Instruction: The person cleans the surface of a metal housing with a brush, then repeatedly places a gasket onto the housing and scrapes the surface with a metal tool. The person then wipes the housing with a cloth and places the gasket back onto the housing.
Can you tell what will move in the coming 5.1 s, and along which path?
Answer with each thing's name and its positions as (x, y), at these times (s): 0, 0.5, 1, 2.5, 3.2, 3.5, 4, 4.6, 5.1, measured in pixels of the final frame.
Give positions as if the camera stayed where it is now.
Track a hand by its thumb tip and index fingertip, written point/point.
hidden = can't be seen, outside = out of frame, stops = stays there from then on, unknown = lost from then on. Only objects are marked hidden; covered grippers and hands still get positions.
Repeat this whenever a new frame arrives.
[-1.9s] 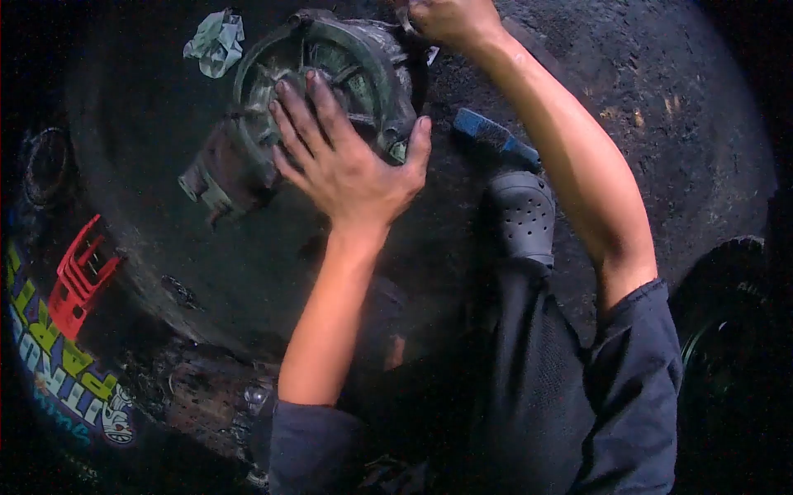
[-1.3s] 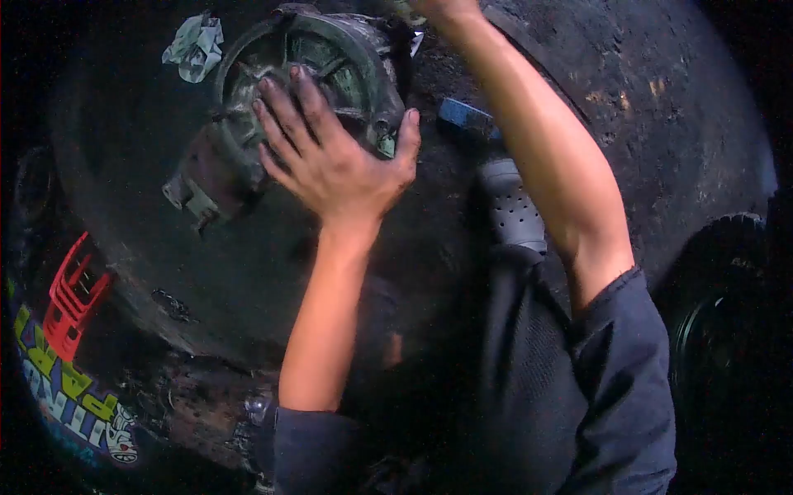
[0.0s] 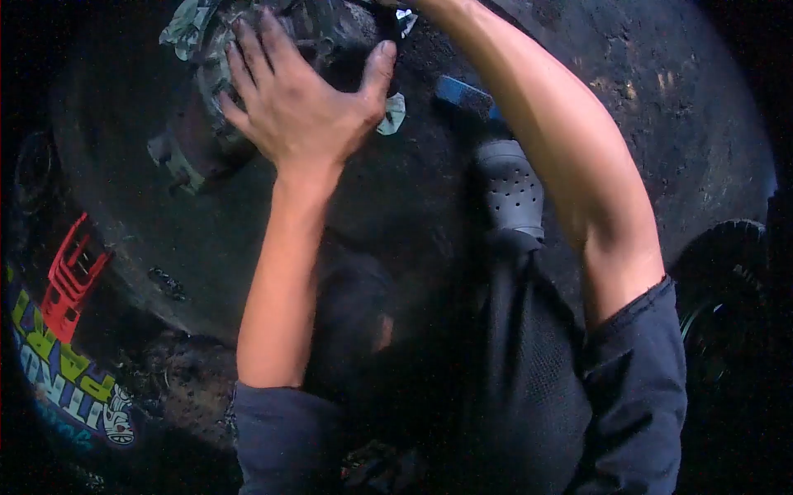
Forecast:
metal housing with gear: (279, 68) (281, 63) (284, 59) (305, 44) (311, 43) (307, 43) (306, 38) (300, 42) (296, 47)
thin metal ring gasket: hidden hidden hidden (404, 53) (403, 70) (402, 24) (395, 5) (396, 21) (394, 32)

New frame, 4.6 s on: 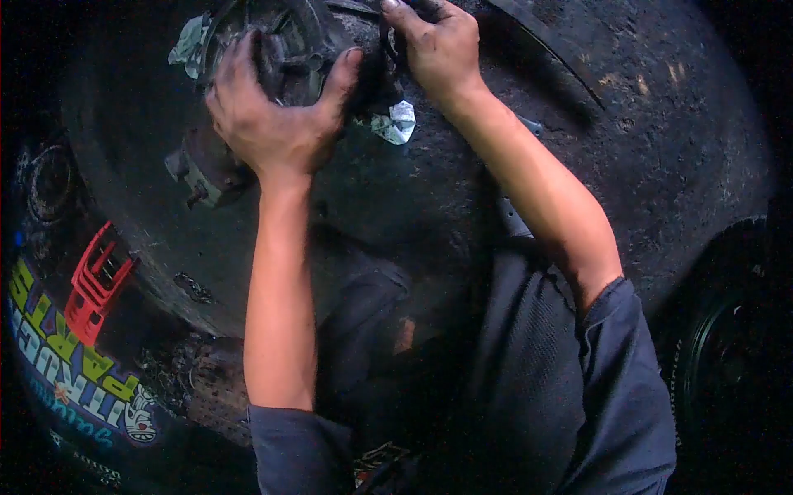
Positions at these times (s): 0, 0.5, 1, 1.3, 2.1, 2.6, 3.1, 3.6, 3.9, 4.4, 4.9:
thin metal ring gasket: (390, 33) (390, 45) hidden hidden hidden (383, 26) (422, 33) (460, 40) (426, 47) (388, 42) (382, 56)
left hand: (352, 55)/(258, 26) (357, 56)/(256, 29) (349, 55)/(255, 29) (341, 49)/(256, 26) (321, 51)/(255, 30) (318, 50)/(257, 29) stops
right hand: outside/(387, 9) (388, 4)/(385, 22) outside/(386, 10) outside/(386, 6) (368, 12)/(361, 25) (379, 32)/(369, 30) (418, 46)/(412, 22) (456, 49)/(459, 40) (424, 41)/(424, 42) (376, 24)/(379, 29) (369, 26)/(372, 36)

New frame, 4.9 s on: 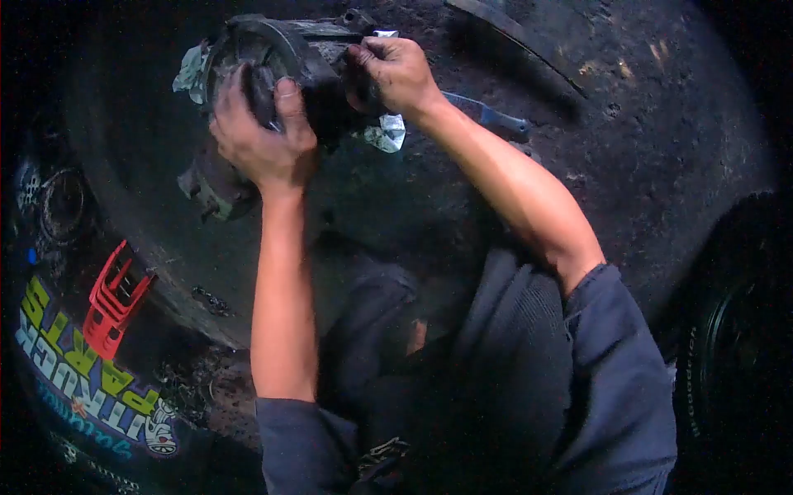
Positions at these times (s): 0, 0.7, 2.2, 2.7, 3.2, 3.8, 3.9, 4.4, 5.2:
metal housing with gear: (287, 94) (290, 95) (277, 104) (281, 108) (290, 110) (288, 91) (293, 91) (306, 107) (320, 165)
thin metal ring gasket: (364, 72) (380, 74) (430, 89) (424, 93) (425, 119) (515, 101) (525, 105) (535, 119) (520, 115)
left hand: (296, 77)/(245, 62) (298, 77)/(246, 61) (291, 76)/(244, 60) (285, 83)/(237, 69) (291, 76)/(247, 59) (213, 36)/(216, 50) (213, 43)/(218, 58) (226, 66)/(224, 78) (285, 218)/(269, 179)
right hand: (348, 46)/(354, 54) (366, 48)/(371, 55) (385, 57)/(393, 56) (389, 70)/(390, 69) (405, 83)/(416, 82) (523, 74)/(526, 85) (533, 76)/(533, 90) (543, 91)/(542, 104) (517, 95)/(522, 103)

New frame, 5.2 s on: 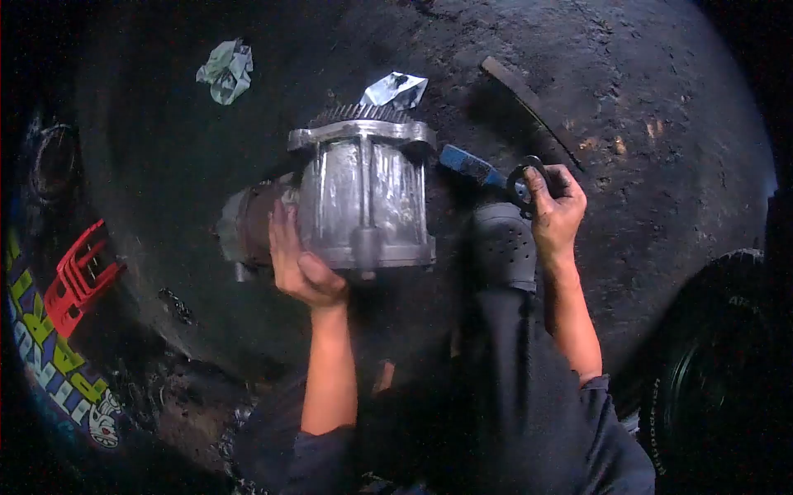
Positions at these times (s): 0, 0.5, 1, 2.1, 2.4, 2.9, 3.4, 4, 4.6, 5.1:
thin metal ring gasket: (527, 183) (473, 129) (429, 127) (418, 135) (411, 134) (410, 125) (418, 127) (403, 122) (462, 96) (513, 126)
left hand: (303, 243)/(289, 199) (304, 222)/(275, 180) (310, 219)/(296, 182) (314, 205)/(300, 171) (313, 206)/(299, 172) (307, 207)/(295, 171) (310, 207)/(296, 162) (315, 204)/(301, 162) (317, 210)/(299, 165) (316, 211)/(298, 165)
right hand: (528, 166)/(530, 173) (457, 126)/(461, 128) (433, 128)/(427, 105) (427, 113)/(434, 105) (421, 119)/(426, 111) (411, 107)/(416, 94) (424, 121)/(427, 105) (413, 118)/(423, 107) (455, 101)/(469, 89) (510, 133)/(516, 120)

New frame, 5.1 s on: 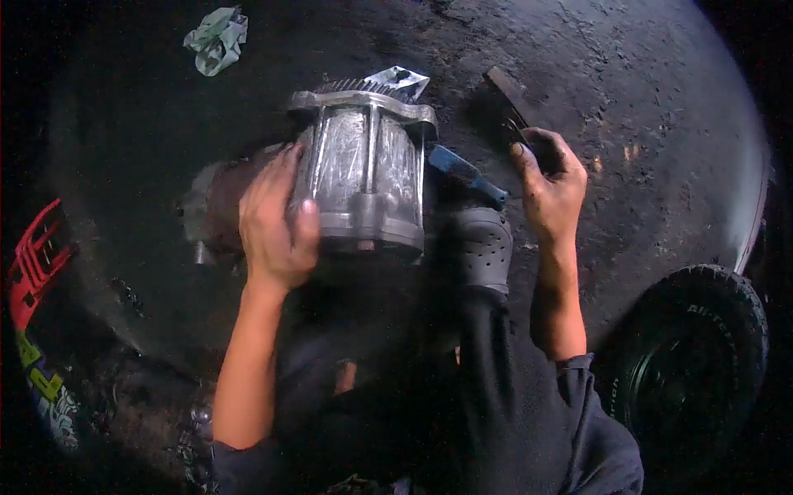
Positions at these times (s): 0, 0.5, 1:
thin metal ring gasket: (519, 136) (447, 124) (514, 135)
right hand: (516, 142)/(523, 131) (461, 128)/(462, 109) (512, 128)/(511, 126)

